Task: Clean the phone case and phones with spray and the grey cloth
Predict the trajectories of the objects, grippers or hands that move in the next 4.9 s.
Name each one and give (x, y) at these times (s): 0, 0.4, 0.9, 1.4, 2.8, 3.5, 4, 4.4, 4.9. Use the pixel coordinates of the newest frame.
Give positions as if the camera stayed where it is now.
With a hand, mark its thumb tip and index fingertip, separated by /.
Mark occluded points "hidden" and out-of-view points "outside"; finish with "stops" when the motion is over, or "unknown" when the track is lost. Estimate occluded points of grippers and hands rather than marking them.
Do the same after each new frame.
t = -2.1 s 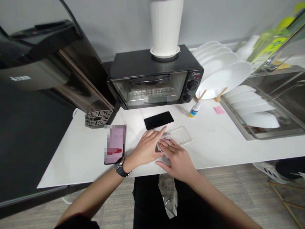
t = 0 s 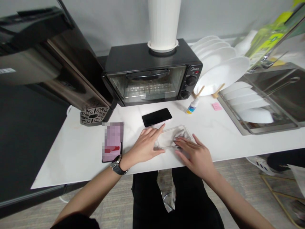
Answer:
grey cloth: (181, 140) (163, 140) (165, 139) (176, 134) (165, 138) (175, 132) (174, 132) (176, 140) (183, 131)
left hand: (164, 150)/(166, 124) (158, 147)/(164, 123) (163, 148)/(166, 122) stops
right hand: (176, 150)/(170, 141) (154, 160)/(155, 144) (158, 150)/(162, 137) (168, 146)/(172, 132) (156, 162)/(156, 145) (160, 147)/(166, 130) (167, 143)/(167, 132) (164, 155)/(166, 142) (177, 142)/(174, 133)

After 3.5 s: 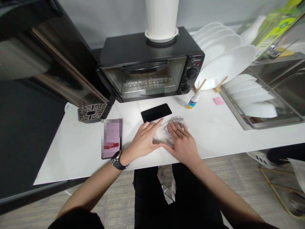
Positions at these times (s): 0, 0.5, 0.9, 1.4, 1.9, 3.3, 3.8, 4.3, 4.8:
grey cloth: (174, 128) (173, 127) (176, 136) (183, 126) (166, 130) (173, 137) (171, 130) (164, 134) (182, 130)
right hand: (159, 143)/(166, 126) (166, 139)/(166, 128) (163, 151)/(166, 138) (176, 138)/(174, 128) (166, 147)/(158, 137) (180, 155)/(169, 149) (178, 150)/(165, 136) (174, 157)/(160, 143) (190, 149)/(177, 135)

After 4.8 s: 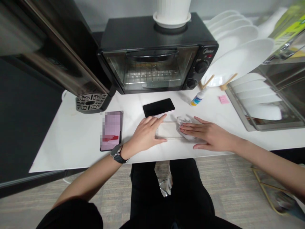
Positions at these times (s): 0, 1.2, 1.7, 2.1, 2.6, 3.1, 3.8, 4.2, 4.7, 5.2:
grey cloth: (185, 127) (168, 134) (186, 129) (164, 132) (187, 132) (166, 132) (184, 134) (163, 132) (170, 130) (182, 128)
right hand: (191, 147)/(179, 131) (178, 158)/(162, 141) (193, 153)/(181, 133) (173, 157)/(158, 139) (191, 158)/(182, 135) (179, 158)/(168, 134) (192, 153)/(183, 132) (167, 157)/(155, 135) (172, 151)/(162, 131) (186, 144)/(175, 129)

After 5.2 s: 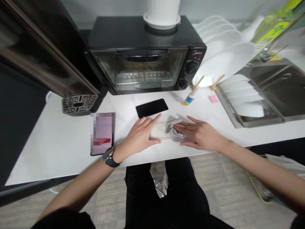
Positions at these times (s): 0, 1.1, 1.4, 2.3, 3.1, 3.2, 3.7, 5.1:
clear phone case: (166, 130) (165, 131) (168, 131) (168, 130) (174, 124) (174, 123) (172, 124) (152, 103)
grey cloth: (175, 127) (171, 130) (156, 132) (173, 132) (183, 122) (182, 123) (179, 123) (162, 104)
left hand: (159, 140)/(160, 114) (158, 139)/(160, 115) (160, 139)/(161, 116) (160, 138)/(160, 112) (182, 134)/(182, 96) (180, 133)/(184, 100) (175, 131)/(177, 105) (161, 112)/(157, 88)
right hand: (179, 143)/(169, 129) (180, 150)/(169, 134) (160, 158)/(150, 134) (169, 153)/(163, 134) (188, 120)/(189, 114) (187, 120)/(185, 114) (175, 124)/(182, 112) (161, 103)/(157, 91)

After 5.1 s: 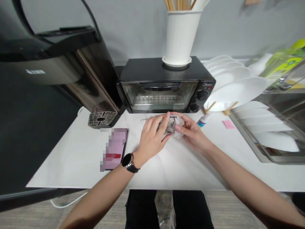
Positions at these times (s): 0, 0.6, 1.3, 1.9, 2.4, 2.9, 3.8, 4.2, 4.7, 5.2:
clear phone case: (164, 123) (169, 126) (170, 128) (170, 127) (164, 131) (169, 128) (168, 124) (165, 124) (165, 124) (162, 123)
grey cloth: (174, 125) (178, 125) (178, 126) (179, 130) (180, 125) (181, 128) (183, 126) (182, 126) (181, 128) (180, 123)
left hand: (172, 132)/(170, 111) (174, 135)/(176, 117) (175, 139)/(172, 117) (174, 137)/(175, 117) (172, 142)/(156, 117) (175, 139)/(171, 117) (171, 132)/(176, 117) (172, 133)/(173, 117) (171, 132)/(172, 113) (172, 133)/(170, 111)
right hand: (173, 125)/(170, 113) (175, 129)/(172, 116) (179, 121)/(178, 119) (176, 129)/(173, 118) (185, 114)/(178, 119) (179, 122)/(176, 120) (173, 130)/(172, 129) (173, 127)/(170, 122) (171, 130)/(174, 134) (171, 132)/(171, 122)

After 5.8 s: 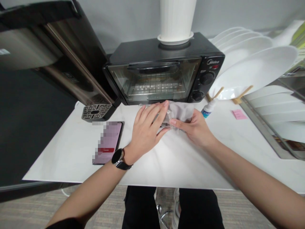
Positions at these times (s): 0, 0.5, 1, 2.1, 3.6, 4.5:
clear phone case: (161, 116) (159, 115) (157, 128) (160, 136) (159, 135) (149, 129)
grey cloth: (180, 114) (180, 118) hidden (161, 126) (161, 124) (150, 133)
left hand: (170, 127)/(169, 101) (166, 125)/(174, 107) (145, 109)/(159, 97) (151, 112)/(166, 109) (147, 109)/(163, 108) (137, 108)/(152, 101)
right hand: (168, 122)/(168, 109) (169, 122)/(167, 115) unknown

